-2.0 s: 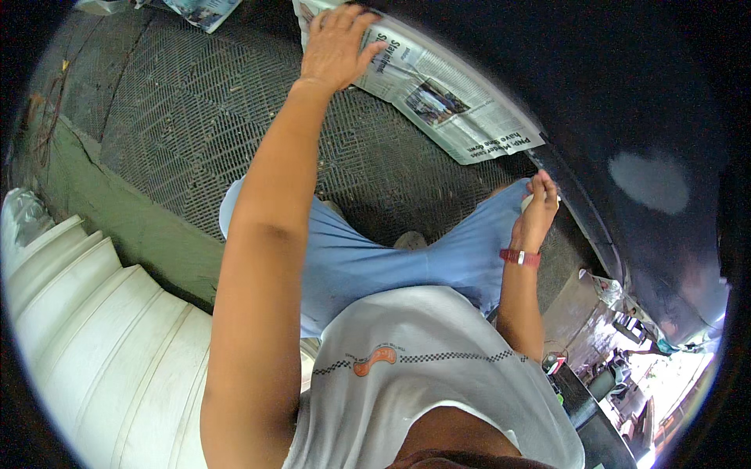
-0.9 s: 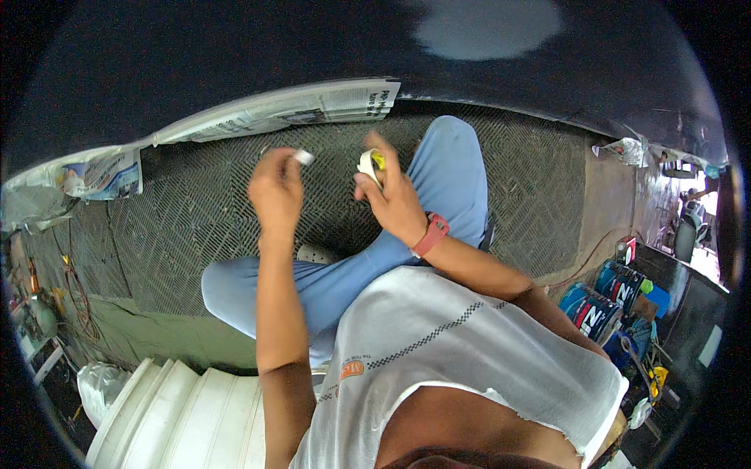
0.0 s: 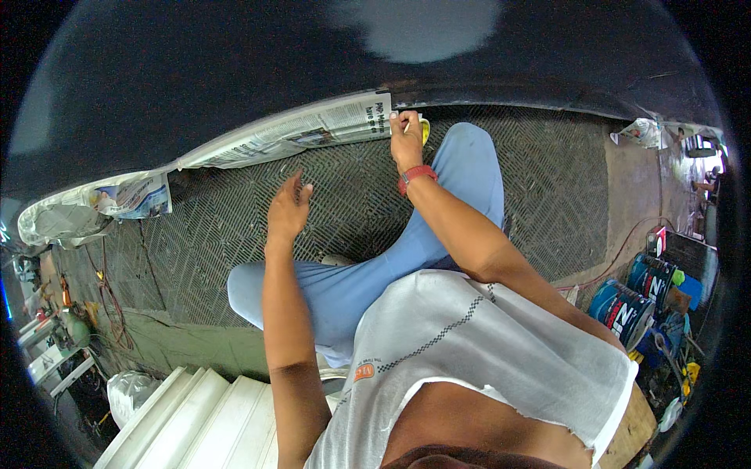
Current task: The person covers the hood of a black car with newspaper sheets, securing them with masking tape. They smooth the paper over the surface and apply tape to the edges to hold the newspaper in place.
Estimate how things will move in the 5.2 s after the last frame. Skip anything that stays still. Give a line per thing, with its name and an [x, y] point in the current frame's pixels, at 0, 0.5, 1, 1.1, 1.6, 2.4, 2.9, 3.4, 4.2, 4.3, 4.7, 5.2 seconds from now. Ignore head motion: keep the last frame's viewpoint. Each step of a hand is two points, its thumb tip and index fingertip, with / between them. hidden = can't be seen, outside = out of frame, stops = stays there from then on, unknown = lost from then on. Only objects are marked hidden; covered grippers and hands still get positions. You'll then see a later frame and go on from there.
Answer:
masking tape roll: [421, 129] [424, 135] [388, 138] [390, 138] [395, 142] [404, 132] [436, 220] [538, 200] hidden hidden hidden hidden
left hand: [311, 189]/[299, 177] [315, 201]/[302, 186] [324, 197]/[308, 181] [325, 196]/[310, 180] [327, 197]/[311, 183] [360, 166]/[341, 148] [324, 333]/[311, 312] [149, 382]/[152, 368] unknown
right hand: [390, 114]/[397, 120] [388, 111]/[399, 125] [390, 110]/[390, 108] [392, 110]/[392, 108] [400, 103]/[398, 108] [405, 101]/[397, 105] [442, 268]/[427, 261] [505, 266]/[503, 251] [251, 273]/[271, 259] [238, 260]/[258, 246] [192, 269]/[200, 254] unknown

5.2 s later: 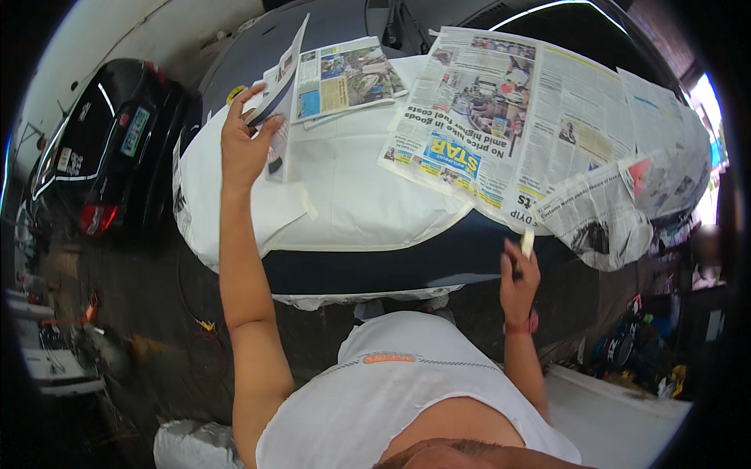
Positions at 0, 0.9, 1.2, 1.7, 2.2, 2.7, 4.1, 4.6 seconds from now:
masking tape roll: [527, 243] hidden hidden hidden [548, 109] hidden hidden hidden
newspaper sheet with photos: [279, 100] [402, 143] [400, 147] [374, 144] [359, 121] [320, 90] [214, 66] [177, 91]
newspaper page with Ortigas headline: hidden hidden hidden hidden hidden hidden [399, 9] [401, 76]
folded newspaper Business section: hidden hidden hidden hidden [432, 121] [344, 189] [411, 172] [411, 172]
left hand: [282, 116]/[269, 90] [407, 181]/[391, 131] [370, 159]/[371, 134] [319, 123]/[330, 120] [238, 125]/[247, 115] [278, 63]/[280, 62] outside outside
right hand: [504, 257]/[507, 242] [393, 129]/[414, 129] [394, 123]/[399, 144] [398, 138]/[413, 140] [487, 96]/[517, 77] [363, 116]/[376, 110] unknown

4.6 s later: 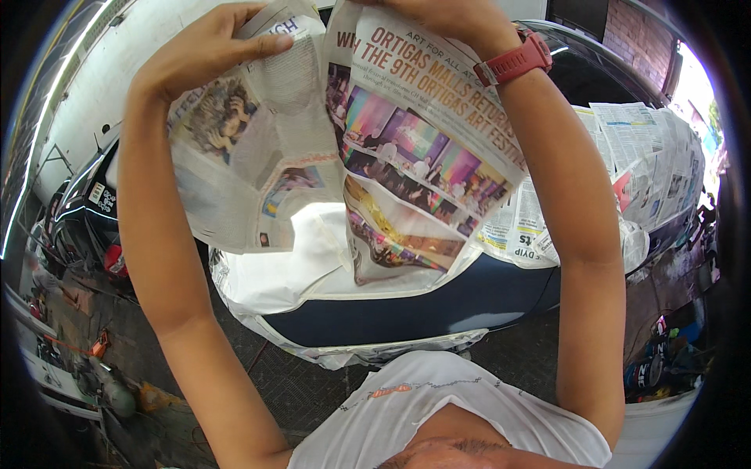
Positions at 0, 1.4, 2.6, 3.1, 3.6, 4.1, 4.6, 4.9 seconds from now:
masking tape roll: hidden hidden [546, 376] [517, 382] [499, 357] [487, 335] stops
newspaper sheet with photos: [252, 147] [199, 290] [487, 391] [470, 393] [458, 376] [455, 350] [450, 340] [449, 339]
newspaper page with Ortigas headline: [417, 147] [427, 175] [566, 313] [566, 313] hidden hidden hidden hidden
left hand: [283, 33]/[273, 16] [148, 249]/[144, 236] [429, 403]/[400, 381] [439, 403]/[450, 393] [423, 372]/[432, 364] [424, 351]/[426, 346] [455, 349]/[454, 338] [453, 348]/[448, 336]
right hand: outside/[352, 1] [489, 152]/[518, 140] [522, 388]/[525, 384] [502, 393]/[499, 387] [486, 360]/[488, 357] [473, 337]/[476, 337] [468, 333]/[474, 334] [467, 333]/[478, 331]

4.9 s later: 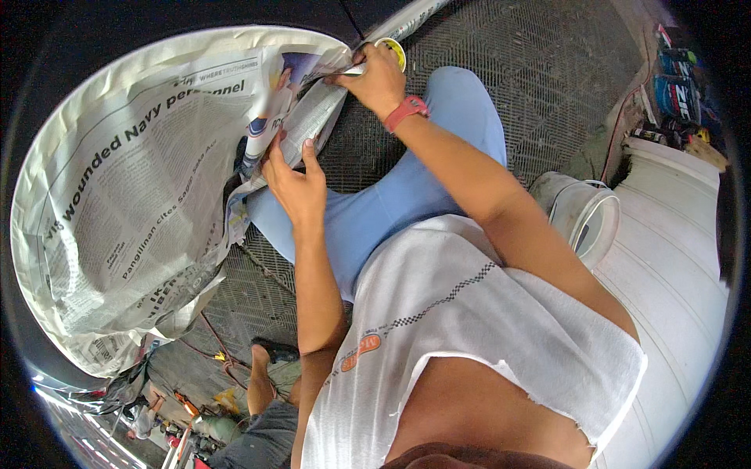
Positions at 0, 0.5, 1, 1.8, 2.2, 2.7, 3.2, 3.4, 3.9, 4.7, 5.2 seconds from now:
masking tape roll: [391, 55] [340, 150] [335, 169] [354, 117] [397, 71] [372, 64] [376, 66] [390, 64] [380, 69] [373, 163] [406, 94]
newspaper sheet with photos: [310, 120] [311, 118] [321, 108] [321, 108] [314, 122] [311, 129] [306, 128] [310, 126] [303, 134] [329, 114] [329, 114]
left hand: [310, 142]/[278, 127] [315, 162]/[305, 142] [301, 152]/[301, 155] [299, 137]/[292, 140] [305, 152]/[288, 129] [305, 156]/[285, 133] [306, 156]/[284, 132] [306, 156]/[284, 133] [305, 158]/[283, 134] [325, 153]/[321, 155] [349, 128]/[341, 121]
right hand: [338, 80]/[360, 61] [350, 175]/[331, 124] [341, 180]/[324, 148] [323, 136]/[329, 133] [351, 95]/[357, 88] [321, 97]/[330, 83] [316, 91]/[330, 79] [326, 83]/[342, 76] [315, 94]/[334, 83] [366, 172]/[356, 159] [370, 116]/[375, 96]

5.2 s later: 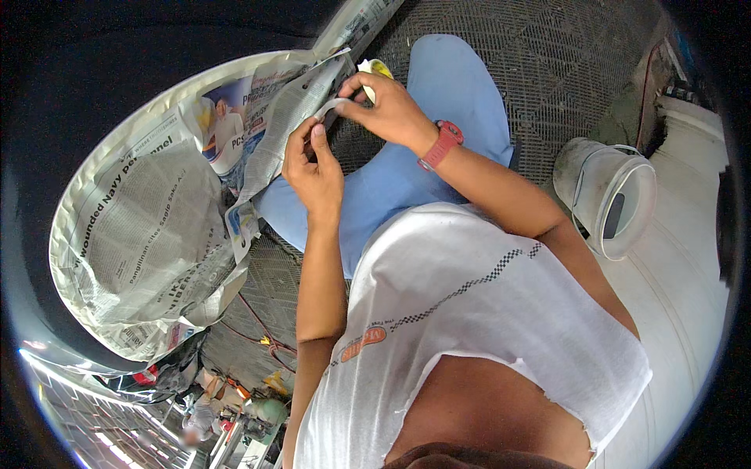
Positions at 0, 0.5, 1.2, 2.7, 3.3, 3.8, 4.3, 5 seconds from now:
masking tape roll: [374, 77] [373, 35] [356, 32] [381, 28] [373, 27] [404, 15] [341, 138] [347, 144]
newspaper sheet with photos: [287, 117] [279, 133] [273, 139] [273, 137] [273, 138] [275, 134] [291, 123] [291, 123]
left hand: [317, 125]/[312, 118] [340, 101]/[333, 76] [325, 81]/[322, 59] [339, 98]/[322, 64] [339, 98]/[325, 61] [336, 101]/[318, 69] [329, 140]/[327, 137] [354, 158]/[332, 134]
right hand: [337, 108]/[344, 86] [342, 59]/[348, 40] [334, 50]/[352, 25] [340, 50]/[344, 45] [323, 51]/[339, 39] [359, 28]/[369, 23] [346, 158]/[320, 117] [355, 170]/[329, 113]

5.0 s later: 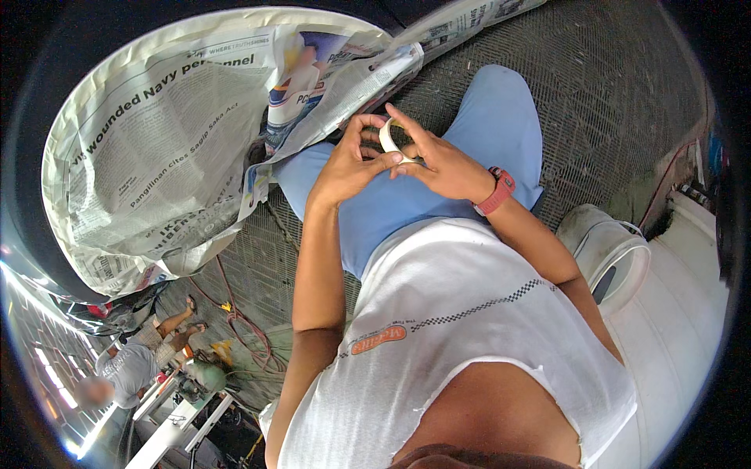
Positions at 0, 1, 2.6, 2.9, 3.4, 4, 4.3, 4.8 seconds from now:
masking tape roll: [397, 141] [405, 138] [381, 98] [371, 144] [349, 87] [345, 81] [343, 85] [399, 106]
left hand: [398, 157]/[383, 126] [361, 117]/[356, 121] [367, 106]/[358, 97] [356, 137]/[356, 140] [286, 139]/[279, 144] [282, 130]/[278, 143] [325, 96]/[298, 116] [330, 83]/[291, 118]
right hand: [398, 168]/[392, 105] [399, 147]/[403, 143] [386, 105]/[385, 70] [370, 160]/[353, 126] [337, 96]/[348, 83] [333, 93]/[348, 87] [334, 93]/[347, 91] [397, 102]/[391, 95]

